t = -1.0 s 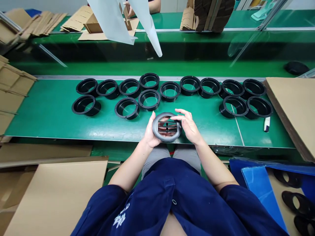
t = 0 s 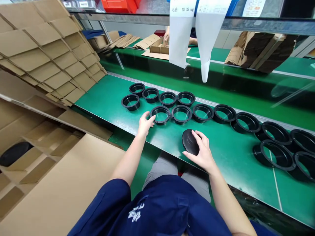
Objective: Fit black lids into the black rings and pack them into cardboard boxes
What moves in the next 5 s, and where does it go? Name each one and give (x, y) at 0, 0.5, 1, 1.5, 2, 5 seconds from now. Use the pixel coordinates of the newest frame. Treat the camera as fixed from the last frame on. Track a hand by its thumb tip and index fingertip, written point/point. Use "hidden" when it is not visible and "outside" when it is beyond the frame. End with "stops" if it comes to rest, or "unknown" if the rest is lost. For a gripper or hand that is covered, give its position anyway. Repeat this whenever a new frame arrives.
black round vent lid: (190, 142) (198, 139) (195, 139) (196, 138) (177, 144) (16, 141)
black plastic ring: (160, 115) (184, 141) (193, 144) (196, 145) (187, 150) hidden
left hand: (155, 116)/(151, 114) (184, 139)/(183, 133) (183, 129)/(188, 134) (184, 134)/(185, 135) (182, 160)/(189, 138) (143, 144)/(148, 139)
right hand: (184, 151)/(192, 132) (190, 150)/(201, 129) (189, 149)/(198, 130) (202, 133)/(204, 122) (187, 146)/(191, 132) (158, 146)/(153, 138)

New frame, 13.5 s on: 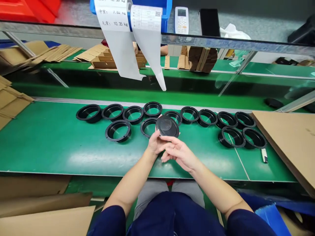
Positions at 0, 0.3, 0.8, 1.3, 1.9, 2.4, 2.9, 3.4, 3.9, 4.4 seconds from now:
black round vent lid: (167, 127) (174, 135) (177, 137) (175, 137) (180, 145) (175, 152) (170, 150) (172, 153) (178, 150) (163, 148)
black plastic ring: (150, 128) (150, 128) (150, 128) (150, 128) (150, 128) (150, 128) (150, 128) (150, 128) (157, 136) (165, 152)
left hand: (161, 129)/(167, 121) (161, 125)/(177, 126) (165, 124)/(179, 126) (165, 125)/(179, 128) (163, 135)/(165, 133) (161, 139)/(175, 139) (158, 141)/(172, 140) (161, 143)/(175, 144) (152, 139)/(149, 133) (151, 146)/(156, 145)
right hand: (167, 150)/(162, 140) (188, 137)/(183, 133) (188, 136)/(179, 133) (180, 152)/(176, 135) (175, 161)/(184, 133) (190, 148)/(173, 144) (173, 168)/(169, 146) (169, 168)/(171, 141) (173, 161)/(176, 138) (160, 163)/(161, 138)

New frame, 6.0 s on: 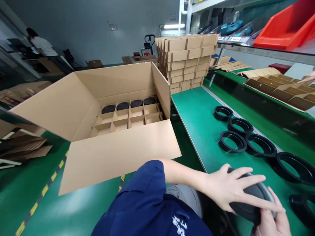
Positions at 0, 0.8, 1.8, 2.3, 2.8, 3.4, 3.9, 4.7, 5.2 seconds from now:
black round vent lid: (250, 193) (154, 111) (105, 119) hidden hidden hidden hidden hidden hidden
black plastic ring: (248, 208) (158, 110) hidden hidden hidden hidden hidden hidden hidden
black plastic ring: (223, 113) (223, 113) (223, 113) (223, 113) (223, 113) (240, 106) (259, 155) (264, 162) (264, 162)
left hand: (243, 222)/(273, 212) (165, 125)/(151, 102) (115, 115)/(111, 114) unknown
right hand: (262, 200)/(270, 191) (217, 161)/(220, 156) unknown

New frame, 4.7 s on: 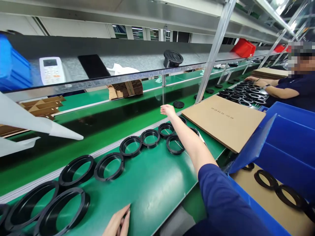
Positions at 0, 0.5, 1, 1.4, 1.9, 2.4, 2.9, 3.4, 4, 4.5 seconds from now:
black round vent lid: (179, 104) (161, 107) (137, 110) outside outside outside outside outside outside outside

